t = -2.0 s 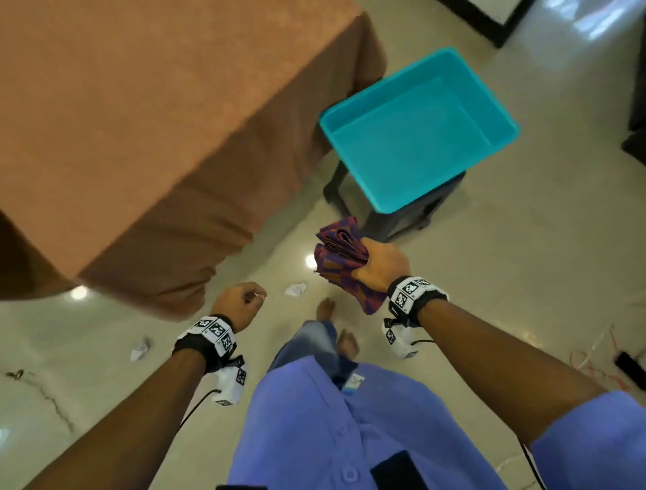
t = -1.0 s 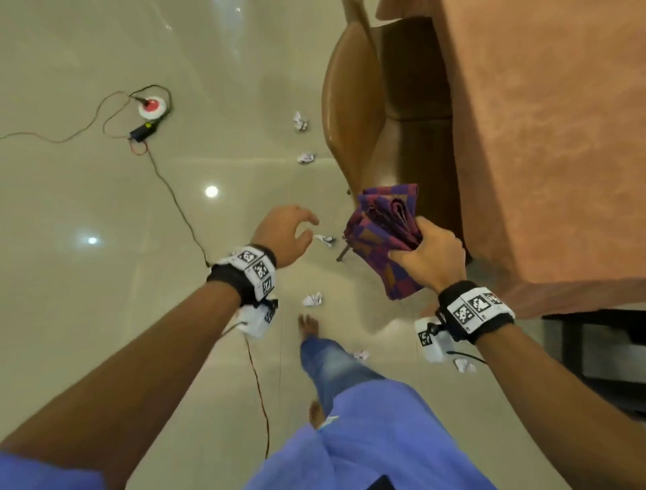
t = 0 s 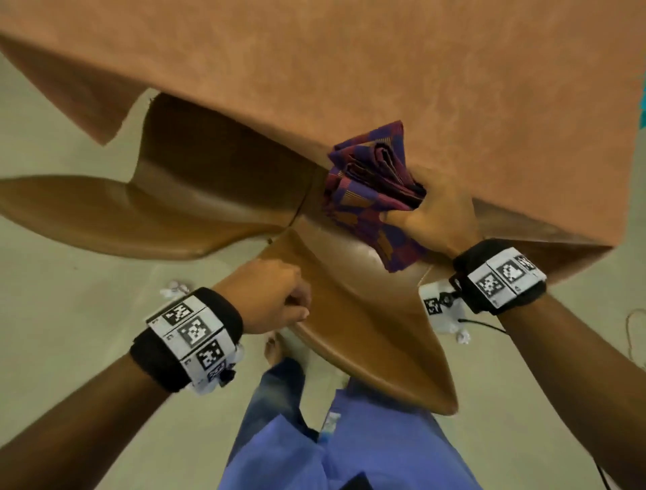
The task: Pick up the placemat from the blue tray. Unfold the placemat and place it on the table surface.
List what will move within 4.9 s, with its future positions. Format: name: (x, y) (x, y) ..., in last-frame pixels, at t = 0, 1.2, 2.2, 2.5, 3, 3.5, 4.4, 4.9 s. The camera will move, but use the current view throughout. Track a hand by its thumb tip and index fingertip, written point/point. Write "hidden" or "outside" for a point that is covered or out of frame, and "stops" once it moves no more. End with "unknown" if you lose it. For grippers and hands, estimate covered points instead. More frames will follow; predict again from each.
brown plastic chair: (363, 298) (372, 278) stops
stack of folded checkered placemats: (373, 192) outside outside stops
left hand: (310, 310)/(310, 307) (263, 45)/(284, 12) (295, 8)/outside outside outside outside outside outside
right hand: (381, 212)/(391, 186) outside outside outside outside outside outside outside

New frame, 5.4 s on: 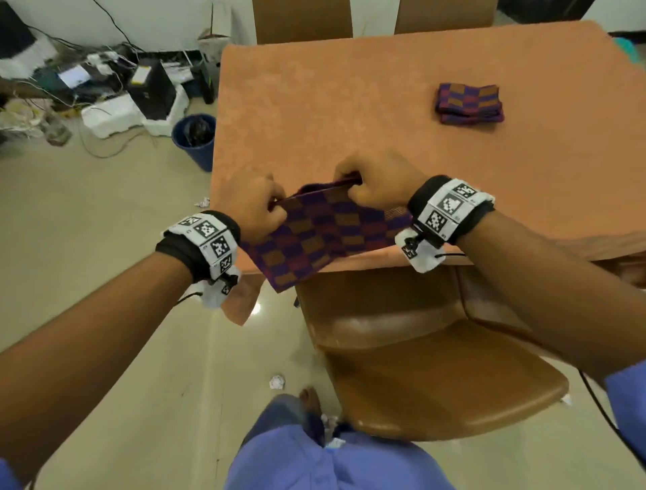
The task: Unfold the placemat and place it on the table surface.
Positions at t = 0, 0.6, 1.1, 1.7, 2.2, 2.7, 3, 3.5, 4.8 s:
purple checkered placemat: (321, 230) (264, 100) (293, 199) (318, 184) (378, 180) (388, 175) (390, 173) (370, 189) (349, 201)
left hand: (280, 210)/(279, 211) (271, 134)/(276, 126) (288, 204)/(286, 188) (299, 182)/(298, 164) (344, 241)/(350, 209) (316, 210)/(324, 197) (293, 172)/(299, 174) (290, 197)/(297, 194) (270, 159)/(267, 163)
right hand: (355, 191)/(338, 189) (336, 78)/(327, 77) (336, 161)/(332, 158) (358, 156)/(344, 144) (391, 199)/(388, 184) (373, 226)/(365, 206) (378, 223)/(368, 204) (366, 207)/(364, 195) (353, 208)/(360, 183)

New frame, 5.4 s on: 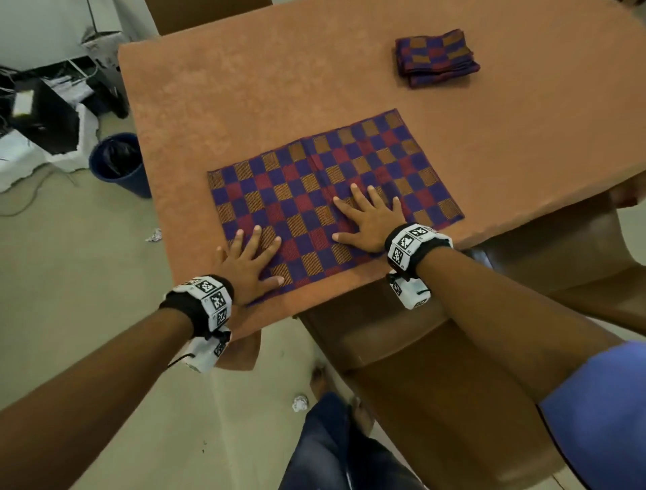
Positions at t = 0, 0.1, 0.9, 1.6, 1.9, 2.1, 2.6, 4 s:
stack of folded checkered placemats: (435, 58) (435, 58) (435, 58) (435, 58) (434, 51) (435, 53) (393, 30) (393, 30)
purple checkered placemat: hidden hidden hidden hidden hidden hidden (395, 1) (171, 70)
left hand: (283, 283)/(278, 239) (275, 288)/(267, 242) (198, 198)/(206, 191) (261, 118)/(278, 99) (280, 122)/(312, 92) (282, 122)/(312, 93) (288, 115)/(309, 86) (152, 71)/(163, 79)
right hand: (332, 237)/(335, 198) (331, 238)/(335, 199) (281, 174)/(291, 171) (343, 83)/(347, 80) (397, 71)/(413, 59) (409, 68)/(421, 63) outside (150, 79)/(173, 74)

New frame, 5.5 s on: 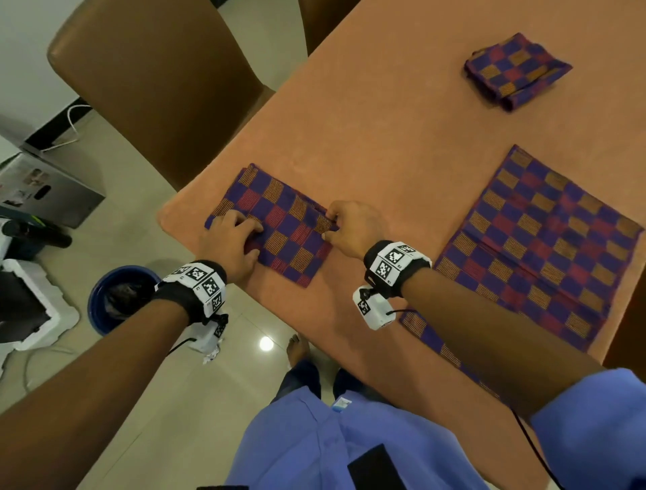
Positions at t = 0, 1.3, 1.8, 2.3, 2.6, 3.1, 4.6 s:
purple checkered placemat: (278, 223) (333, 142) (327, 130) (286, 218) (287, 222) (326, 176) (330, 168)
left hand: (259, 253)/(258, 228) (350, 207)/(354, 181) (290, 156)/(302, 153) (204, 218)/(220, 196) (269, 231)/(273, 213) (263, 162)/(259, 150) (233, 170)/(237, 151)
right hand: (322, 235)/(328, 224) (403, 173)/(387, 148) (406, 155)/(390, 153) (281, 271)/(295, 266) (340, 220)/(357, 211) (387, 125)/(399, 120) (365, 217)/(348, 210)

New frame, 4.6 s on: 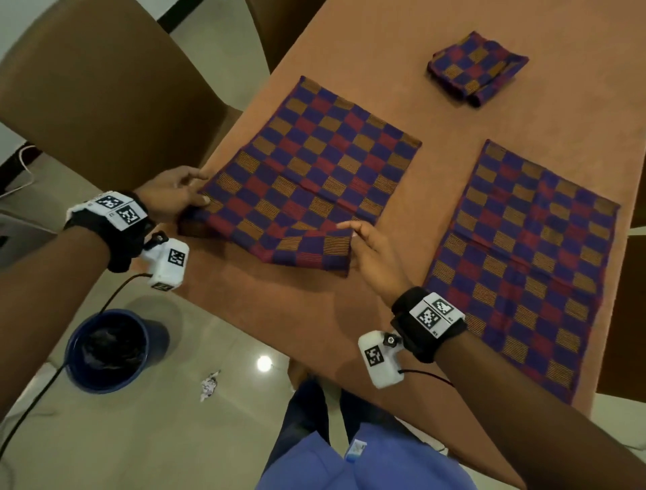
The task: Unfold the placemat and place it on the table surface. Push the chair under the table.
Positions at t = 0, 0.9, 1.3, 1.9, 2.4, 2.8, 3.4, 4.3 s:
brown plastic chair: (624, 318) (624, 318) (624, 318) (624, 318) (624, 318) (624, 318) (624, 318) outside
purple checkered placemat: (308, 182) (296, 203) (294, 207) (295, 200) (293, 187) (291, 163) (291, 163) hidden
left hand: (208, 201)/(209, 179) (318, 240)/(321, 203) (322, 222)/(323, 185) (317, 203)/(318, 168) (330, 230)/(333, 193) (430, 309)/(433, 286) outside outside
right hand: (353, 233)/(335, 228) (396, 170)/(403, 149) (396, 130)/(405, 132) (402, 111)/(389, 116) (417, 143)/(415, 130) (500, 329)/(503, 312) outside outside

